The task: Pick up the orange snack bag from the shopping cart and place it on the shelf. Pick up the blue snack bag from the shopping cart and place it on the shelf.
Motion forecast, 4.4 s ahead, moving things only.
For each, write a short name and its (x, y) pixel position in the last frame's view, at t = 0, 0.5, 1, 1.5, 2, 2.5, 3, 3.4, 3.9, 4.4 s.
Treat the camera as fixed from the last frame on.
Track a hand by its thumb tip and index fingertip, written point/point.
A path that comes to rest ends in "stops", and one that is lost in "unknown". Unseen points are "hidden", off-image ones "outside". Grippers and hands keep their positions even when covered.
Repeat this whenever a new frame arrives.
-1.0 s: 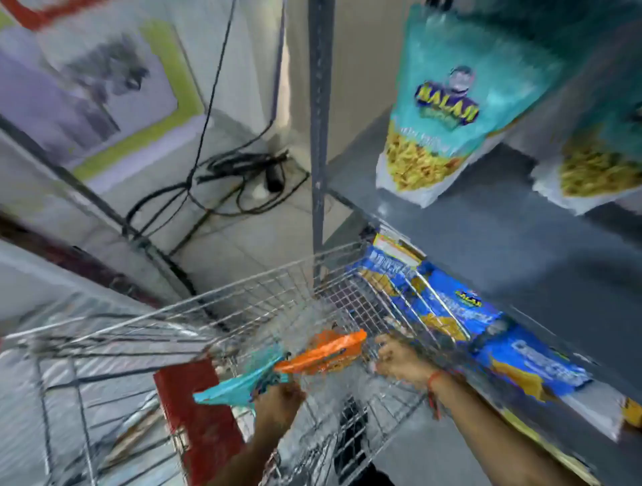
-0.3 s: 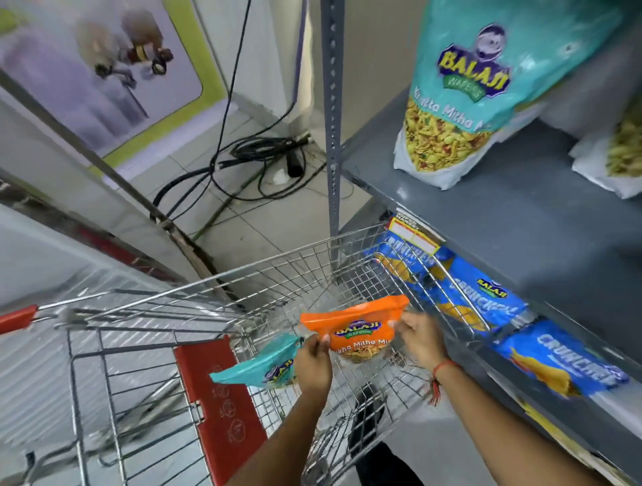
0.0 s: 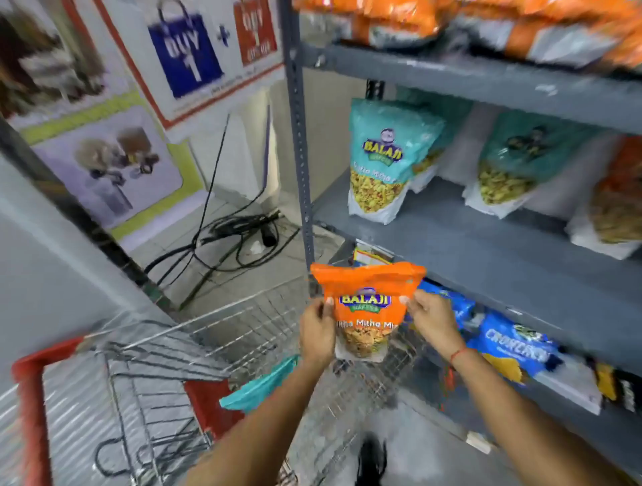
orange Balaji snack pouch: (365, 309) (602, 198) outside outside outside outside outside stops
teal Balaji snack pouch: (261, 389) (261, 389) (261, 389) (261, 389) (261, 389) (261, 389) (261, 389) (261, 389) (274, 380) (307, 325)
left hand: (331, 297)/(338, 309) (532, 110)/(511, 161) outside/(635, 144) (612, 223)/(613, 250) (637, 226)/(627, 240) (603, 213)/(590, 207) (295, 228)/(291, 225) (254, 420)/(248, 424) (255, 408)/(252, 411) (273, 326)/(274, 328)
right hand: (402, 302)/(415, 317) outside outside outside outside outside (372, 206)/(369, 196) (320, 362)/(321, 358) (298, 367)/(295, 366) (338, 313)/(348, 322)

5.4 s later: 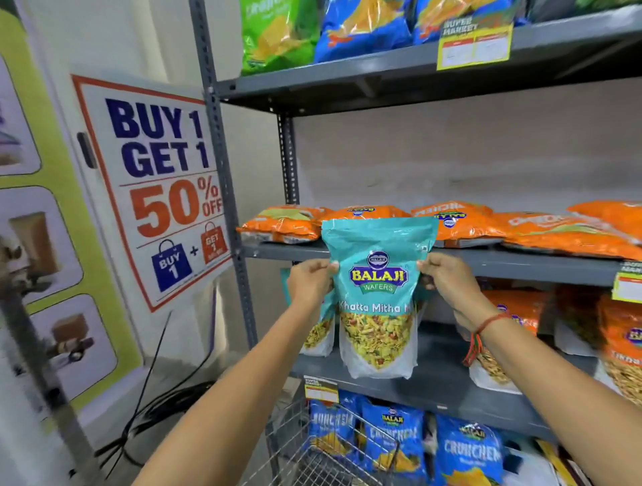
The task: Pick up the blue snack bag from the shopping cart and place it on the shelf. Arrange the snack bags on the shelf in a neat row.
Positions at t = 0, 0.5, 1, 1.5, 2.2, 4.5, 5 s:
teal Balaji snack pouch: (378, 297) (395, 326) (407, 323) (406, 332) (404, 326) stops
orange Balaji snack pouch: (622, 346) (622, 346) (622, 346) (622, 346) (622, 346) outside (612, 351)
left hand: (336, 266)/(338, 270) (366, 306)/(366, 305) (383, 305)/(382, 306) (400, 363)/(384, 350) (420, 350)/(409, 342) outside/(613, 382) (446, 361)/(437, 360)
right hand: (416, 263)/(410, 270) (426, 309)/(420, 314) (433, 309)/(430, 309) (416, 372)/(416, 354) (447, 368)/(459, 346) outside unknown

